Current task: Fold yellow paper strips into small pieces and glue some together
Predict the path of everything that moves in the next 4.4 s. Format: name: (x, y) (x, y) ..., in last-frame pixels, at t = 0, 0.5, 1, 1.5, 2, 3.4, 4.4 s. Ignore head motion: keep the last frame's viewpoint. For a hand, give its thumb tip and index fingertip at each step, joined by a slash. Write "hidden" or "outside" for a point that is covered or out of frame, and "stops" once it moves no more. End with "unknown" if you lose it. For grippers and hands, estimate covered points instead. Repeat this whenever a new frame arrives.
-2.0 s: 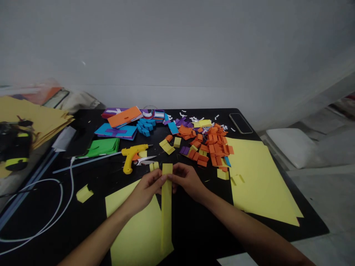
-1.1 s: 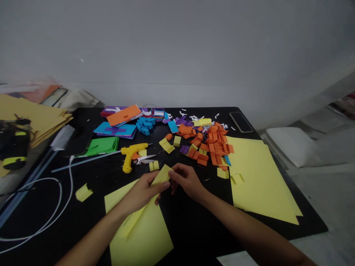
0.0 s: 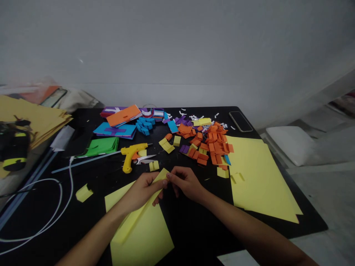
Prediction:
long yellow paper strip: (142, 207) (140, 211) (140, 211) (138, 211) (137, 212) (135, 212) (141, 207)
left hand: (172, 180)/(167, 191) (170, 179)/(164, 190) (169, 177)/(165, 189) (167, 174)/(165, 187) (168, 177)/(165, 188) (174, 195)/(166, 203) (170, 181)/(166, 191)
right hand: (166, 174)/(171, 183) (165, 175)/(171, 185) (167, 173)/(169, 183) (165, 179)/(165, 173) (165, 179)/(165, 174) (165, 189)/(159, 187) (166, 180)/(168, 174)

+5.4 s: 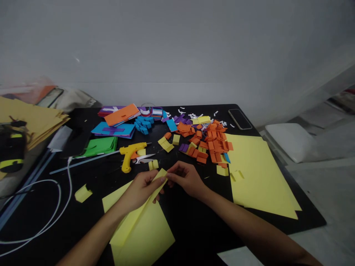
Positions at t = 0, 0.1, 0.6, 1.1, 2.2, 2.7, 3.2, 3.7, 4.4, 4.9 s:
long yellow paper strip: (140, 208) (140, 210) (140, 207) (139, 211) (138, 212) (138, 213) (138, 213) (138, 213) (140, 218) (144, 216)
right hand: (165, 176)/(169, 174) (165, 177)/(168, 175) (166, 178)/(166, 171) (164, 179)/(166, 176) (164, 179)/(165, 178) (164, 180)/(164, 178) (164, 180)/(164, 178) (164, 180)/(164, 178) (165, 180)/(167, 181) (168, 176)/(170, 178)

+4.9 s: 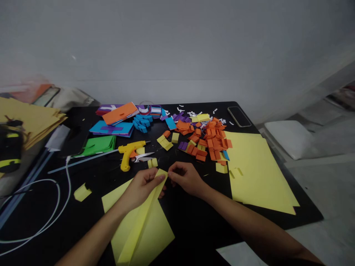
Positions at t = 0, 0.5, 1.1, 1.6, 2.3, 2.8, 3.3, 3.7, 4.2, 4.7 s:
long yellow paper strip: (143, 214) (143, 213) (159, 167) (143, 162) (166, 215) (166, 219) (167, 219) (176, 220) (178, 221) (179, 221)
left hand: (169, 175)/(165, 183) (171, 178)/(168, 188) (160, 176)/(153, 183) (124, 150)/(123, 160) (169, 180)/(160, 194) (169, 180)/(161, 195) (168, 181)/(162, 195) (162, 180)/(164, 176) (163, 183)/(165, 181) (164, 185)/(165, 183)
right hand: (167, 174)/(169, 176) (164, 175)/(167, 177) (182, 151)/(183, 157) (169, 181)/(174, 181) (163, 176)/(166, 178) (162, 177)/(166, 179) (162, 177)/(166, 179) (164, 180)/(165, 181) (163, 183)/(165, 184) (163, 185)/(165, 186)

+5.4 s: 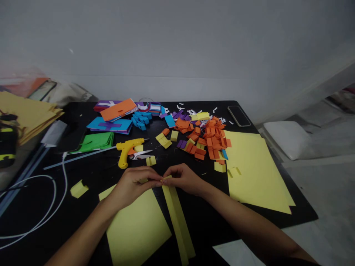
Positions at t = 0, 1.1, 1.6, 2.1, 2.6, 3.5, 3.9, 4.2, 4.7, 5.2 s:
long yellow paper strip: (177, 218) (175, 218) (176, 206) (181, 205) (165, 174) (170, 171) stops
left hand: (162, 183)/(164, 181) (162, 176)/(159, 184) (158, 169)/(155, 177) (163, 171)/(160, 178) (150, 162)/(146, 158) (161, 175)/(165, 172) (164, 178)/(168, 177) stops
right hand: (161, 182)/(163, 184) (160, 184)/(165, 183) (161, 175)/(159, 183) (158, 178)/(160, 186) (165, 184)/(170, 186) (177, 176)/(175, 179) (177, 176)/(178, 180) (178, 177)/(177, 181) stops

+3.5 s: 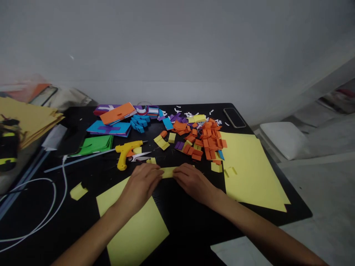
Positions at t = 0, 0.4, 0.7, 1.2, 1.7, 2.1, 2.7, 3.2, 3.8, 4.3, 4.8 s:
left hand: (159, 176)/(163, 173) (162, 179)/(166, 178) (162, 180)/(166, 179) (160, 181)/(167, 179) (160, 182)/(168, 180) (160, 184)/(169, 181) (157, 192)/(168, 179) (163, 189)/(168, 179) (162, 191)/(157, 176) (159, 190)/(156, 177) (158, 189)/(155, 177)
right hand: (175, 177)/(173, 180) (175, 177)/(176, 181) (175, 178)/(175, 182) (177, 177)/(175, 182) (178, 177)/(175, 181) (178, 183)/(173, 182) (176, 187)/(170, 178) (188, 182)/(188, 170) (188, 182)/(188, 170) (168, 187)/(166, 173) (191, 181)/(189, 169)

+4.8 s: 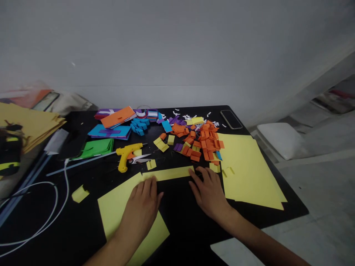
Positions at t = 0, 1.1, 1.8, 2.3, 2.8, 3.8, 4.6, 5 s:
long yellow paper strip: (168, 174) (168, 174) (167, 174) (166, 174) (161, 170) (150, 209) (137, 212) (138, 213)
left hand: (158, 190)/(155, 178) (159, 191)/(155, 177) (159, 189)/(159, 176) (148, 187)/(147, 181) (146, 165)/(146, 160) (159, 171)/(159, 182) (165, 179)/(154, 188) (163, 178)/(161, 189)
right hand: (190, 182)/(188, 170) (178, 185)/(175, 174) (173, 181)/(168, 171) (169, 181)/(167, 178) (172, 171)/(170, 175) (161, 172)/(163, 175) (163, 174)/(163, 179) (161, 174)/(163, 179)

